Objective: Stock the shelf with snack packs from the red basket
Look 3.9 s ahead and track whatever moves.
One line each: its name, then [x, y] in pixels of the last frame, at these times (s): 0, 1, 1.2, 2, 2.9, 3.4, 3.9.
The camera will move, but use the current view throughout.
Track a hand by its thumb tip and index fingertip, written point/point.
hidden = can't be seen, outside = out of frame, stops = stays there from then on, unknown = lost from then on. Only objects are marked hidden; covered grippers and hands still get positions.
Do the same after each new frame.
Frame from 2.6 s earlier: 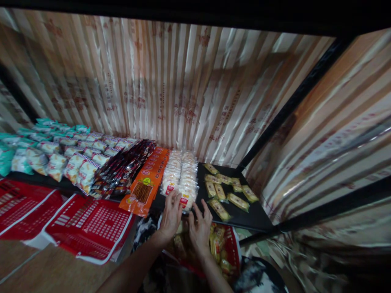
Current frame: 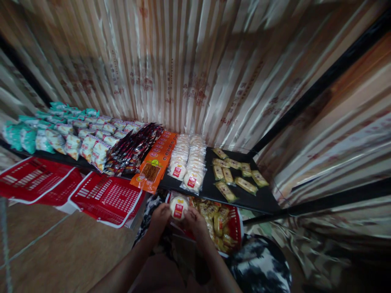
round white rice cracker pack with red label: [178, 208] [176, 176] stops
left hand: [170, 211]/[174, 211] [173, 181]/[171, 170] [176, 183]/[174, 172] [176, 186]/[177, 179] [187, 241]/[189, 237] [189, 241]/[193, 240] unknown

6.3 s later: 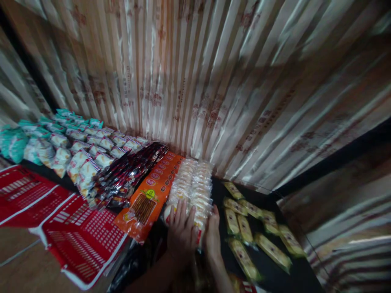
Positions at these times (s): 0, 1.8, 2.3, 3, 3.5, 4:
left hand: [194, 226]/[194, 208] [178, 177]/[179, 173] [182, 164]/[184, 163] [184, 157]/[188, 158] [188, 158]/[189, 158] [187, 158]/[189, 157]
right hand: [217, 216]/[215, 206] [221, 190]/[215, 186] [224, 178]/[217, 177] [207, 158]/[205, 157] [197, 160]/[195, 161] [196, 163]/[195, 163]

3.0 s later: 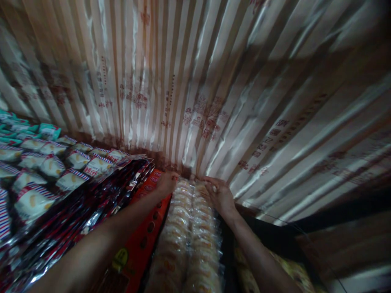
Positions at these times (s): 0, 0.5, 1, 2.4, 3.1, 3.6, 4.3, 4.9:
left hand: [174, 179]/[179, 180] [179, 178]/[181, 178] [178, 179]/[181, 178] [176, 188]/[178, 189] [176, 186]/[178, 186] [170, 191]/[174, 187] [172, 197]/[171, 199] [172, 199]/[173, 201]
right hand: [206, 183]/[202, 180] [191, 181]/[188, 182] [190, 186]/[189, 186] [190, 192]/[187, 193] [189, 200]/[187, 202] [190, 196]/[187, 196] [189, 205]/[188, 206] [188, 215]/[186, 214]

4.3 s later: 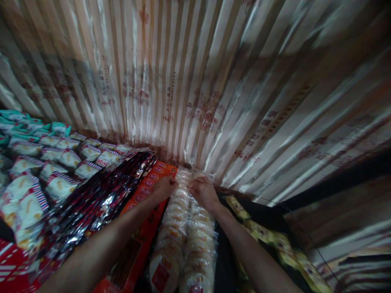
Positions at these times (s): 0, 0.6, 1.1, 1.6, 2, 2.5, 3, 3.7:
left hand: [175, 183]/[174, 185] [174, 185]/[176, 186] [172, 185]/[172, 184] [174, 199]/[174, 201] [172, 196]/[173, 197] [170, 206]/[172, 204] [165, 201]/[168, 203] [168, 209]/[169, 209]
right hand: [190, 188]/[189, 190] [188, 196]/[187, 196] [190, 194]/[188, 196] [190, 197]/[187, 197] [190, 203]/[186, 203] [191, 202]/[187, 203] [190, 201]/[185, 200] [188, 206]/[185, 208]

